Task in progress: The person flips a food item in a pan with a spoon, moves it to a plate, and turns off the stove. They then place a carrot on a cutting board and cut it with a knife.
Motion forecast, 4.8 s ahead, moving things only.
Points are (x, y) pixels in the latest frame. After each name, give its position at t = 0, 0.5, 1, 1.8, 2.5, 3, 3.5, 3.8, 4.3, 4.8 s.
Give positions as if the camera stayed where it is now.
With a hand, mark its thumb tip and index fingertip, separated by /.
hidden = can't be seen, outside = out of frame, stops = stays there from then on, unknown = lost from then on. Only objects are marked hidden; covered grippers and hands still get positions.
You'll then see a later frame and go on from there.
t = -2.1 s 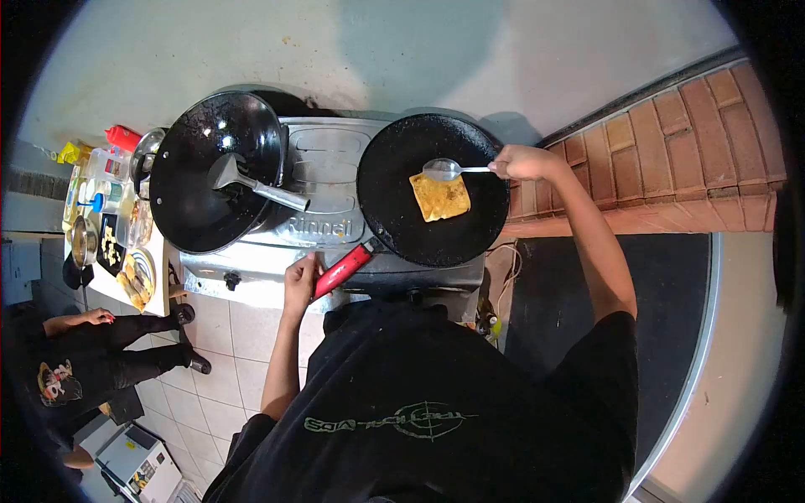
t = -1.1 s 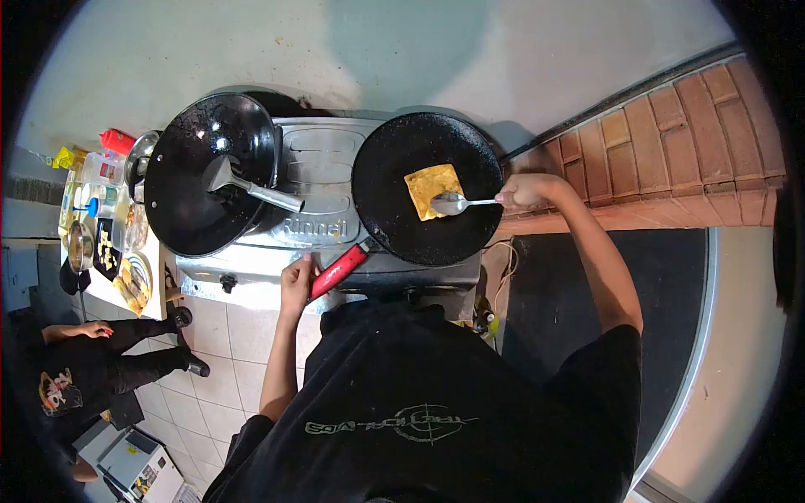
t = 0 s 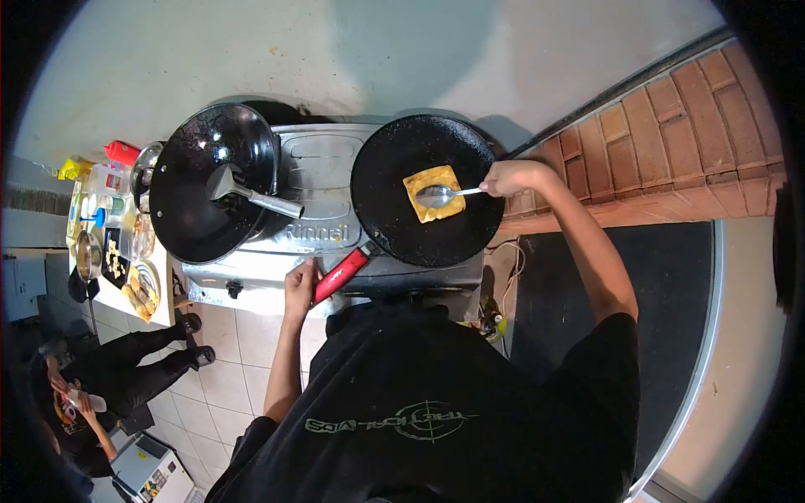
metal spoon: (454, 194) (451, 191) (456, 191) (450, 199) (444, 213) (454, 205) (442, 218) (458, 209) (450, 214) (447, 219)
right hand: (482, 185)/(505, 191) (478, 180)/(496, 186) (483, 193)/(507, 202) (480, 212)/(479, 210) (463, 232)/(459, 224) (470, 226)/(467, 220) (462, 237)/(459, 229) stops

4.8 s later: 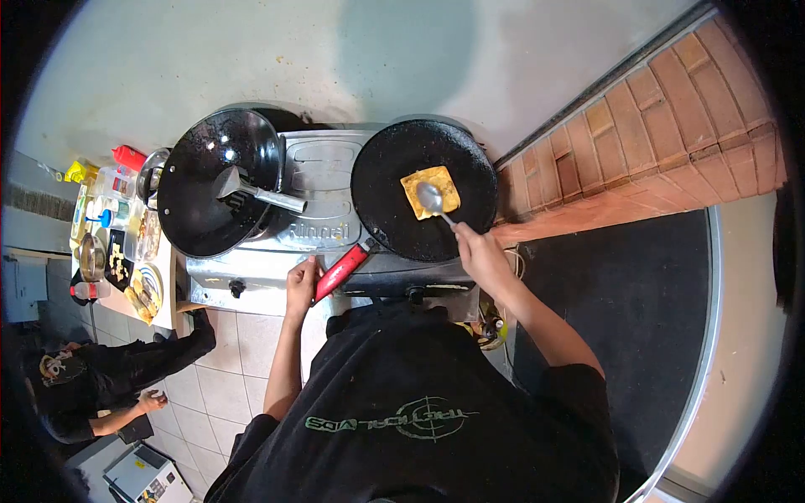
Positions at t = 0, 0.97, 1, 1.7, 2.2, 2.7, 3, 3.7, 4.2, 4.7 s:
metal spoon: (443, 214) (464, 200) (471, 197) (493, 193) (478, 194) (457, 202) (454, 202) (440, 196) (474, 195) (474, 202)
square slice of golden toast: (430, 192) (430, 192) (430, 192) (430, 192) (428, 190) (419, 189) (414, 187) (401, 180) (438, 173) (447, 174)
right hand: (462, 231)/(457, 222) (487, 219)/(483, 213) (493, 217)/(489, 210) (526, 183)/(518, 183) (503, 181)/(502, 185) (477, 201)/(478, 208) (481, 204)/(481, 214) (463, 199)/(465, 211) (495, 200)/(496, 211) (493, 209)/(491, 221)

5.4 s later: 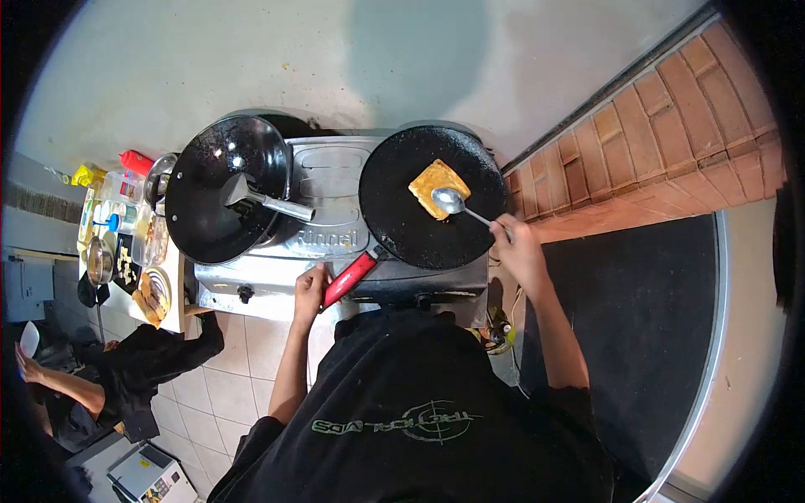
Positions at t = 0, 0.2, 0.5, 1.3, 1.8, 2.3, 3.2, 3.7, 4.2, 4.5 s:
metal spoon: (465, 209) (457, 205) (446, 200) (438, 203) (439, 204) (437, 203) (439, 205) (436, 208) (432, 204) (445, 190)
right hand: (495, 220)/(495, 222) (480, 222)/(477, 211) (468, 218)/(463, 207) (460, 224)/(452, 210) (460, 222)/(453, 210) (457, 222)/(450, 212) (467, 229)/(465, 224) (462, 233)/(463, 228) (452, 229)/(453, 220) (472, 195)/(473, 197)

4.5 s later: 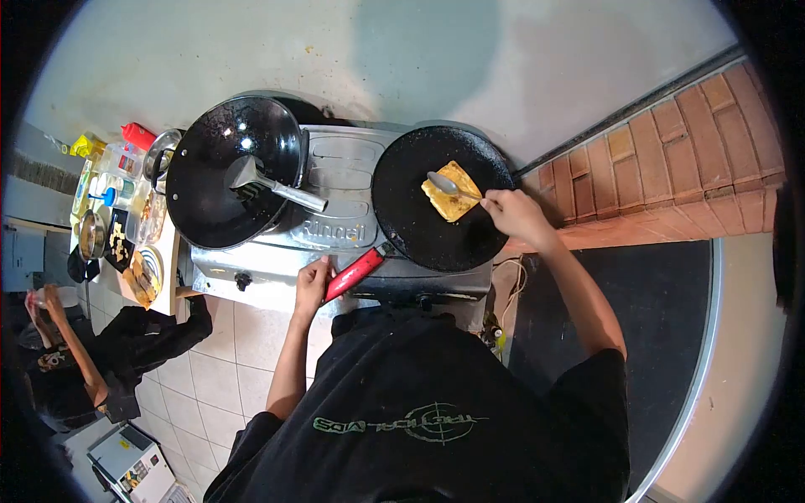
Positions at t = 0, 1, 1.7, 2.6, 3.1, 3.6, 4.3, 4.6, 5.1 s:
metal spoon: (459, 192) (459, 174) (460, 173) (455, 179) (477, 198) (479, 187) (505, 190) (498, 191) (484, 194)
square slice of golden toast: (452, 191) (452, 191) (452, 191) (452, 191) (452, 191) (452, 191) (447, 193) (436, 193) (431, 196)
right hand: (486, 200)/(486, 203) (476, 164)/(488, 154) (479, 164)/(491, 155) (473, 170)/(493, 174) (493, 196)/(510, 207) (505, 194)/(511, 201) (528, 180)/(533, 181) (523, 181)/(527, 184) (509, 184)/(513, 186)

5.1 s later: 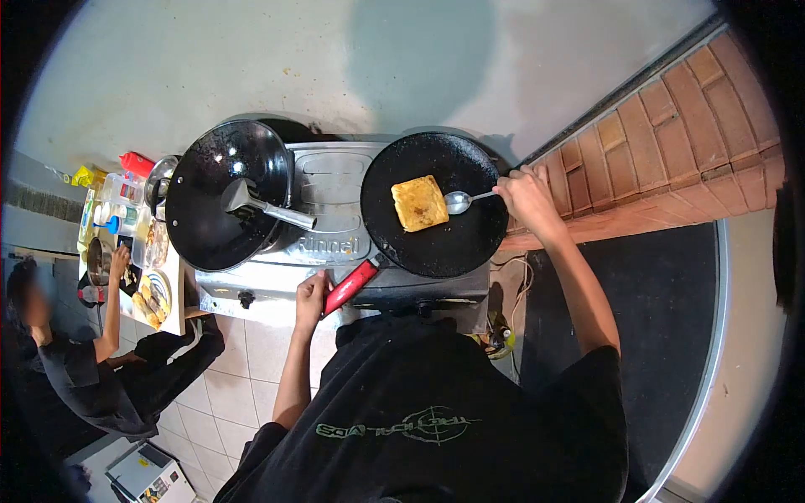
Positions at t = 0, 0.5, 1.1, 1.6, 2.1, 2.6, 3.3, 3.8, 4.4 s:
metal spoon: (473, 197) (450, 206) (496, 186) (489, 205) (472, 205) (457, 211) (456, 194) (453, 177) (519, 176)
square slice of golden toast: (420, 204) (412, 201) (462, 171) (428, 208) (421, 210) (417, 203) (417, 186) (412, 177) (479, 168)
right hand: (497, 185)/(502, 187) (467, 199)/(477, 204) (517, 194)/(523, 202) (517, 216)/(521, 220) (498, 192)/(502, 195) (481, 205)/(486, 205) (482, 185)/(490, 188) (469, 171)/(478, 173) (535, 176)/(542, 178)

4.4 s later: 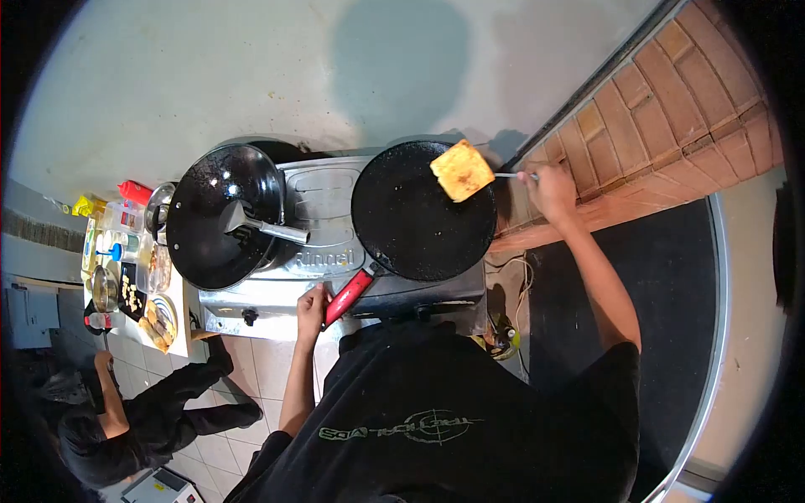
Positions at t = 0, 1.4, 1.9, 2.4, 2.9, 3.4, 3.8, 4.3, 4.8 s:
metal spoon: (502, 175) (460, 192) (448, 195) (466, 184) (455, 207) (440, 224) (472, 204) (453, 198) (431, 219)
square slice of golden toast: (462, 171) (404, 202) (401, 201) (425, 182) (408, 220) (408, 220) (408, 220) (404, 222) (396, 226)
left hand: (318, 279)/(330, 299) (352, 286)/(339, 283) (396, 228)/(389, 213) (436, 216)/(429, 189) (348, 268)/(342, 264) (346, 281)/(340, 285) (356, 303)/(350, 310) (365, 315)/(355, 321) (362, 315)/(358, 313)
right hand: (517, 173)/(524, 174) (482, 185)/(490, 184) (471, 189)/(477, 189) (489, 191)/(494, 193) (482, 215)/(490, 219) (467, 229)/(472, 234) (500, 203)/(504, 209) (478, 176)/(479, 176) (450, 210)/(456, 213)

